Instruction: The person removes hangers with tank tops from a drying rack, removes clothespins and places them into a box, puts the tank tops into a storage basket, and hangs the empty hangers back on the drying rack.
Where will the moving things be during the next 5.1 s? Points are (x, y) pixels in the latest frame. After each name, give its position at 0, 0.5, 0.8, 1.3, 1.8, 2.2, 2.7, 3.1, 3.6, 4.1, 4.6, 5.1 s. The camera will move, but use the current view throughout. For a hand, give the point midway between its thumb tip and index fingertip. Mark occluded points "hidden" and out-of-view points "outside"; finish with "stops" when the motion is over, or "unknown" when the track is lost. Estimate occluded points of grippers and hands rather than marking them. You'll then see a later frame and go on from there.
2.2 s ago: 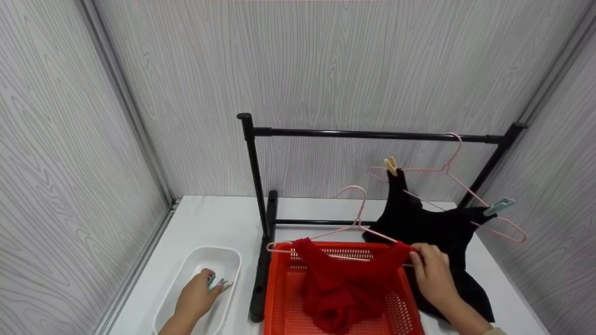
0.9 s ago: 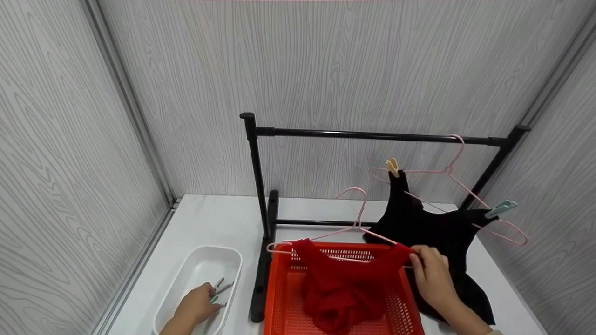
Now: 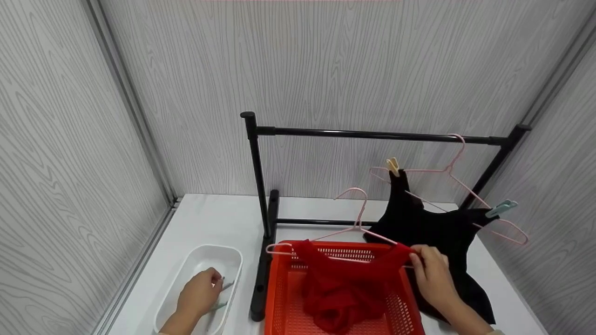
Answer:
left hand: (218, 276) (236, 243) (252, 234) (277, 232) (293, 235) (296, 242) (289, 241) (283, 236) (273, 233) (265, 236) (262, 244) (262, 253)

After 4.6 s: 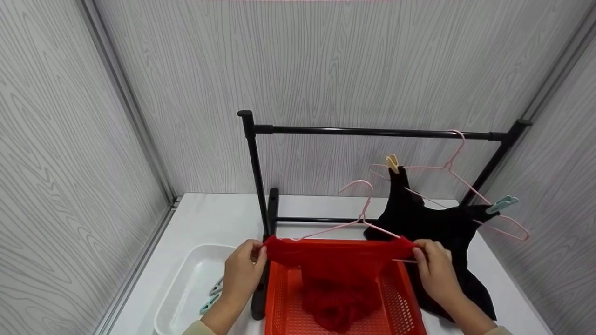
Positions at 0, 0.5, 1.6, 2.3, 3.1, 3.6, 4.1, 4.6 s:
red tank top: (340, 278) (340, 280) (342, 286) (344, 290) stops
left hand: (261, 243) (261, 252) (271, 272) (286, 282) (297, 284) (297, 281) (297, 262) (295, 243)

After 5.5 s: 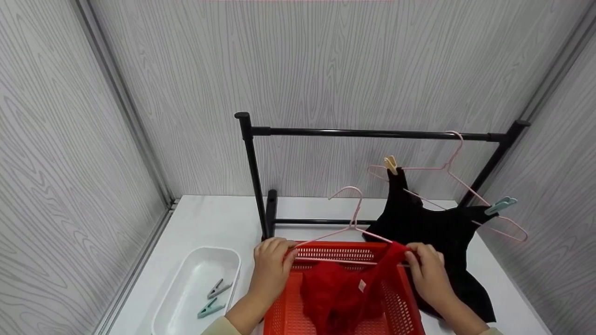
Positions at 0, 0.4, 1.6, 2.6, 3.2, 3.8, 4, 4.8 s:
pink wire hanger: (353, 226) (352, 227) (343, 231) (339, 228) (332, 225) (335, 224) stops
left hand: (295, 243) (293, 245) (285, 247) (280, 244) (276, 241) (279, 242) stops
right hand: (401, 246) (399, 247) (416, 239) (430, 238) (429, 241) (424, 245) (421, 246) (393, 255)

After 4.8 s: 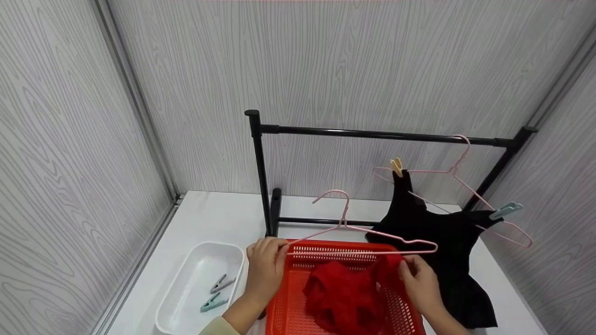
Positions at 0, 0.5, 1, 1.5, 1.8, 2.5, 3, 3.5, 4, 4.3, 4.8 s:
pink wire hanger: (343, 225) (343, 226) (345, 227) (344, 226) (344, 226) (343, 227) (344, 227) (345, 228) (346, 227) (349, 225) (354, 223)
left hand: (286, 240) (287, 240) (288, 242) (288, 242) (287, 241) (288, 241) (288, 242) (288, 242) (290, 240) (290, 236) (279, 195)
right hand: (396, 256) (377, 267) (365, 281) (371, 273) (376, 265) (394, 250) (414, 237) (403, 241) (405, 242) (408, 241) (412, 242)

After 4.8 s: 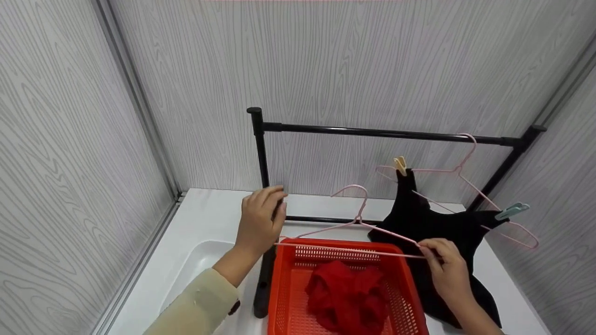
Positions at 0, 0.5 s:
left hand: (282, 194) (277, 150)

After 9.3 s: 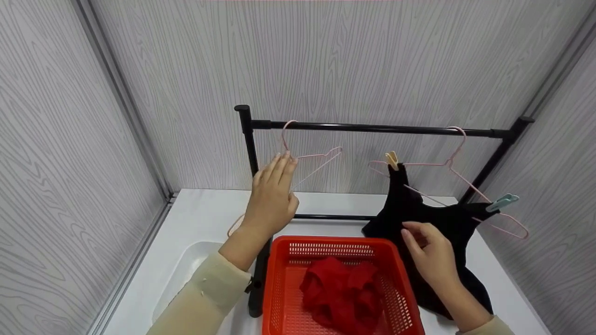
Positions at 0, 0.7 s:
left hand: (288, 171) (313, 188)
right hand: (400, 224) (424, 218)

